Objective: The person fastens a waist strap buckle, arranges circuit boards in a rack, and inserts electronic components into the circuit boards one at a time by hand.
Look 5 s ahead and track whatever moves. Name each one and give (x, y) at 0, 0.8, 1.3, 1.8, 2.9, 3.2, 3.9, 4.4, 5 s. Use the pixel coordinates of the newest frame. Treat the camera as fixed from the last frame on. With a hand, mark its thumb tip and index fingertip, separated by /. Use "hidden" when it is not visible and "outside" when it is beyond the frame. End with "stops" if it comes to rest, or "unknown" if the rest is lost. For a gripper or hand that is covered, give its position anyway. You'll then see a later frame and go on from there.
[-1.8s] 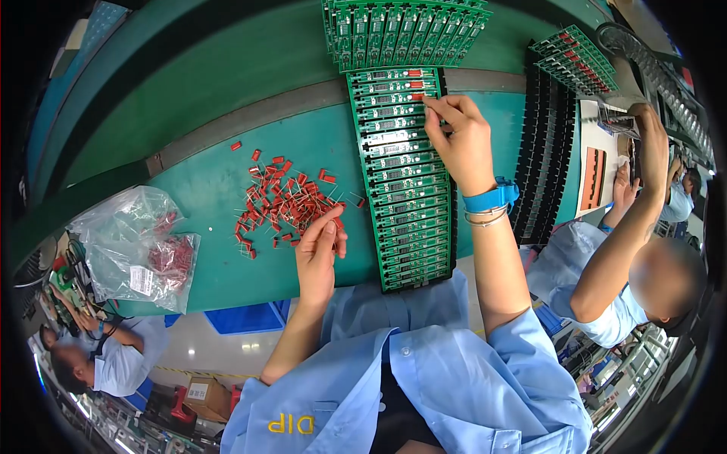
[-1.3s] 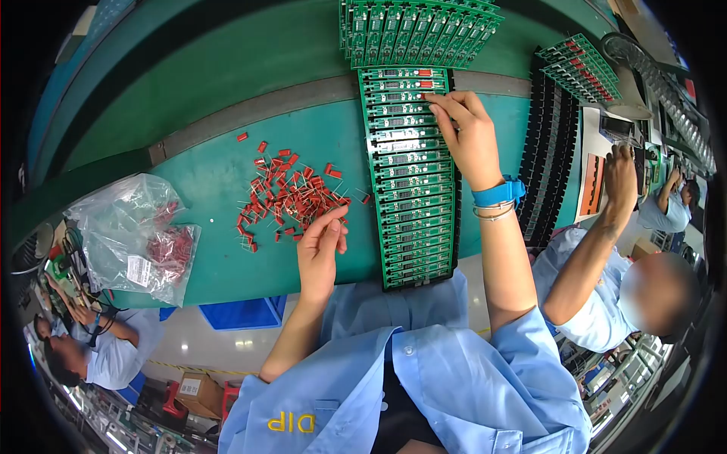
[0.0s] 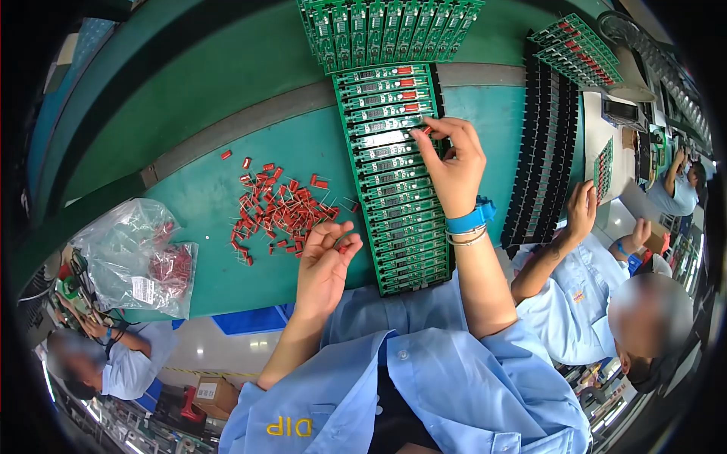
red film capacitor: (427, 131) (413, 120) stops
red film capacitor: (343, 249) hidden hidden hidden (356, 252) (373, 262) (423, 136) stops
red film capacitor: hidden hidden hidden hidden hidden hidden hidden (348, 215) (342, 235)
left hand: (340, 248)/(335, 219) (329, 238)/(344, 221) (342, 242)/(350, 222) unknown
right hand: (416, 136)/(427, 123) (413, 127)/(426, 119) (412, 123)/(425, 120) (412, 122)/(425, 119) (400, 171)/(399, 159) (383, 272)/(371, 258) (427, 152)/(430, 138) (422, 147)/(422, 134) (421, 147)/(420, 135)

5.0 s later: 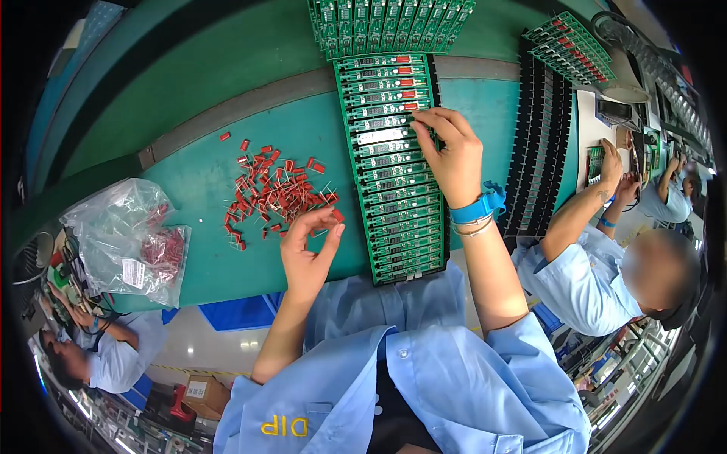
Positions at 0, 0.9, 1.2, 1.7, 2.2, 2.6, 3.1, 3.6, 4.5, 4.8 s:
red film capacitor: (337, 215) (381, 211) (427, 137) (428, 131) (427, 130) (426, 130) (422, 133) stops
red film capacitor: hidden hidden hidden hidden (328, 186) (318, 192) (329, 199) (335, 199) (356, 201) (356, 201)
left hand: (342, 231)/(331, 211) (374, 219)/(376, 203) (328, 175)/(327, 156) (320, 181)/(326, 170) (318, 192)/(318, 173) (308, 202)/(315, 176) (326, 213)/(327, 183) (328, 216)/(333, 193) (354, 207)/(357, 192) (353, 206)/(357, 192)
right hand: (418, 130)/(417, 117) (401, 214)/(394, 199) (432, 147)/(429, 132) (433, 140)/(430, 126) stops

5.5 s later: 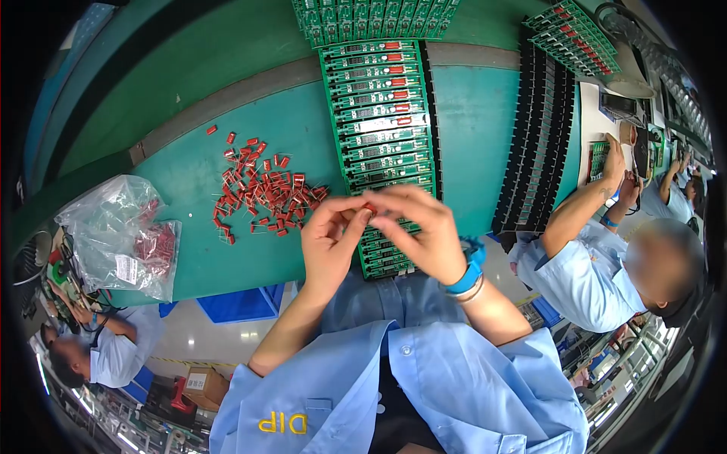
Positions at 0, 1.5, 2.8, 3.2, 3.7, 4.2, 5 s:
red film capacitor: (370, 209) (410, 134) stops
red film capacitor: hidden (334, 220) (372, 242) (419, 153) (417, 147) (418, 147) (409, 147)
left hand: (363, 217)/(361, 202) (323, 227)/(321, 195) (358, 248)/(351, 234) (323, 210)/(323, 184) (323, 203)/(327, 187) (325, 204)/(331, 186) (301, 212)/(304, 196)
right hand: (381, 218)/(373, 199) (415, 144)/(411, 129) (380, 248)/(376, 232) (423, 173)/(421, 158) (421, 164)/(419, 149) (422, 163)/(419, 146) (415, 156)/(413, 143)

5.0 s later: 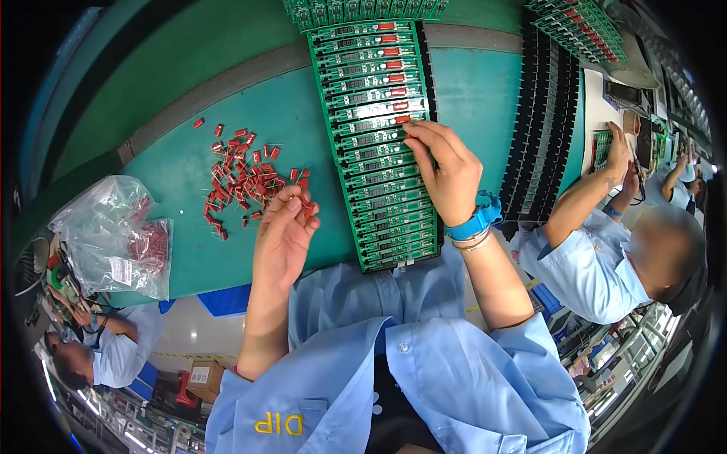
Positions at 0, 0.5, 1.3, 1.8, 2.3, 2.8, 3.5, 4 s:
red film capacitor: (304, 197) (335, 214) (360, 220) (367, 222) (358, 254) (423, 160) (422, 154) (420, 151)
red film capacitor: hidden hidden hidden hidden hidden (326, 230) (341, 211) (337, 211)
left hand: (292, 205)/(295, 188) (330, 223)/(328, 204) (354, 227)/(355, 198) (361, 234)/(366, 210) (337, 249)/(348, 237) (318, 228)/(327, 213) (334, 218)/(338, 204) (333, 217)/(337, 202)
right hand: (412, 143)/(411, 128) (405, 152)/(404, 137) (370, 233)/(370, 219) (377, 235)/(373, 216) (374, 263)/(365, 252) (412, 168)/(422, 149) (414, 162)/(427, 146) (411, 160)/(424, 144)

